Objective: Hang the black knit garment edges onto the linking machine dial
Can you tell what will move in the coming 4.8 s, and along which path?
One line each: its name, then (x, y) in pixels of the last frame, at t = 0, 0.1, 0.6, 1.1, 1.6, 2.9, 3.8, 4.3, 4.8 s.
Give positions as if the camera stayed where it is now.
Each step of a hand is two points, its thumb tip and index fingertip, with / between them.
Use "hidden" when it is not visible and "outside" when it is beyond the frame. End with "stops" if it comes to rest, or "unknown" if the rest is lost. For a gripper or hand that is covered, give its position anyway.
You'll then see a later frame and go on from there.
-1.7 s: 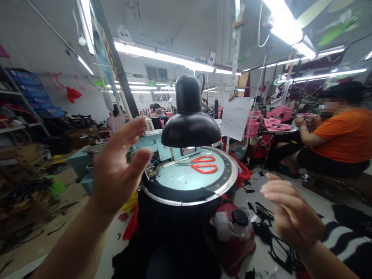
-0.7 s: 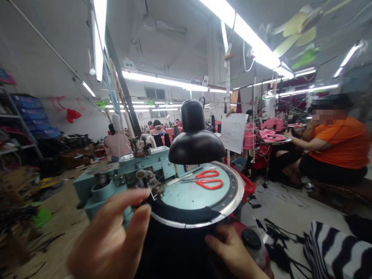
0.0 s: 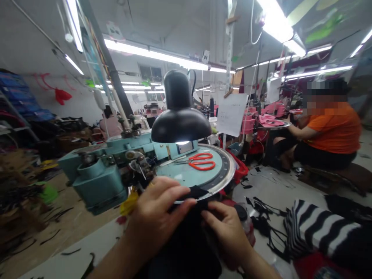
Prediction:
black knit garment: (191, 229) (192, 230) (192, 227) (186, 225) (176, 229) (179, 226) (187, 220) stops
left hand: (188, 193)/(188, 186) (194, 204)/(193, 193) (188, 193)/(189, 189) (180, 200)/(184, 195) (176, 204)/(179, 200) (182, 201)/(188, 204) (179, 201)/(185, 198) (175, 203)/(185, 203) (177, 203)/(178, 191)
right hand: (200, 210)/(200, 211) (200, 208)/(198, 209) (200, 207)/(199, 209) (192, 207)/(186, 203) (189, 210)/(191, 210) (190, 219)/(190, 204) (194, 210)/(193, 202) (201, 211)/(196, 200) (201, 209)/(196, 202)

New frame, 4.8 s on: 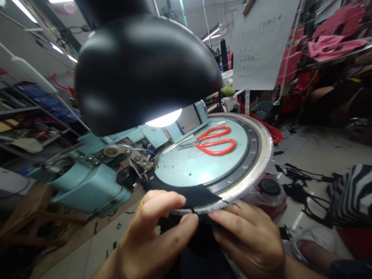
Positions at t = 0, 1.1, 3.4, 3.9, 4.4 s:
black knit garment: (202, 234) (194, 241) (206, 227) stops
left hand: (181, 215)/(179, 202) (179, 214)/(191, 219) (182, 219)/(200, 226) unknown
right hand: (219, 224)/(209, 216) (206, 222)/(199, 220) (217, 223)/(210, 217) (216, 219)/(209, 214) (222, 217)/(219, 218)

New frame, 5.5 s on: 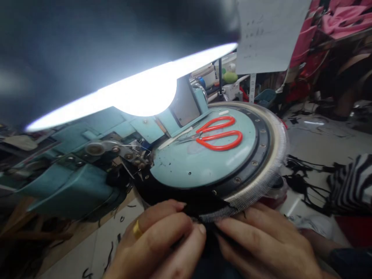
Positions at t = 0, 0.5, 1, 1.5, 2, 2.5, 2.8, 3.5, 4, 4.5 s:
black knit garment: (212, 239) (210, 245) (212, 250) (216, 246) (224, 246) (228, 244) stops
left hand: (181, 237)/(204, 237) (191, 230)/(203, 226) (194, 230)/(207, 224) (193, 236)/(208, 222) (204, 231)/(214, 216) (211, 229)/(218, 214) (212, 229)/(219, 215) (206, 232)/(218, 219) (207, 228)/(222, 217) (209, 228)/(220, 216)
right hand: (223, 232)/(215, 226) (228, 234)/(225, 229) (231, 227)/(228, 235) (232, 225)/(231, 232) (237, 218)/(236, 224) (237, 215)/(236, 221) (235, 216)/(234, 221) (238, 218)/(237, 221) (235, 216)/(235, 221) (234, 217)/(233, 222)

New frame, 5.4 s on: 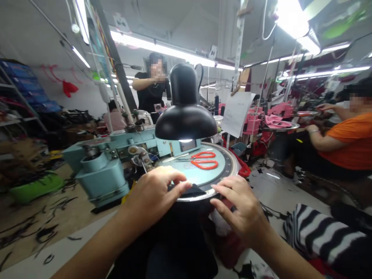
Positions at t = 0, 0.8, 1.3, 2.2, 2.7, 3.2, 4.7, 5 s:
black knit garment: (186, 225) (192, 236) (200, 225) (196, 218) (203, 222) (206, 222) (208, 222) (207, 226)
left hand: (190, 181)/(191, 179) (200, 197)/(201, 198) (195, 207)/(201, 204) (204, 188)/(205, 193) (202, 193)/(207, 194) (197, 205)/(206, 200) stops
right hand: (214, 199)/(211, 188) (219, 202)/(217, 206) (210, 196)/(211, 208) (210, 196)/(207, 205) (210, 195)/(207, 203) (208, 196)/(208, 203) (210, 197)/(210, 208) (209, 194)/(210, 207)

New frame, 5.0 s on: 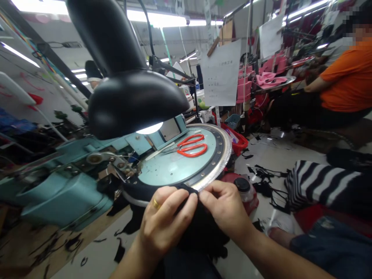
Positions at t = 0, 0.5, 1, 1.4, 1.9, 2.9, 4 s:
black knit garment: (201, 229) (160, 250) (146, 256) (147, 252) (151, 250) (153, 246) (165, 246)
left hand: (187, 203)/(195, 197) (152, 215)/(148, 213) (147, 215)/(144, 214) (150, 216)/(147, 214) (153, 214)/(151, 215) (159, 212)/(155, 212) (169, 210)/(167, 211)
right hand: (199, 190)/(202, 203) (179, 211)/(180, 211) (164, 217)/(177, 219) (168, 214)/(178, 214) (172, 210)/(181, 213) (177, 207)/(183, 215) (186, 202)/(191, 209)

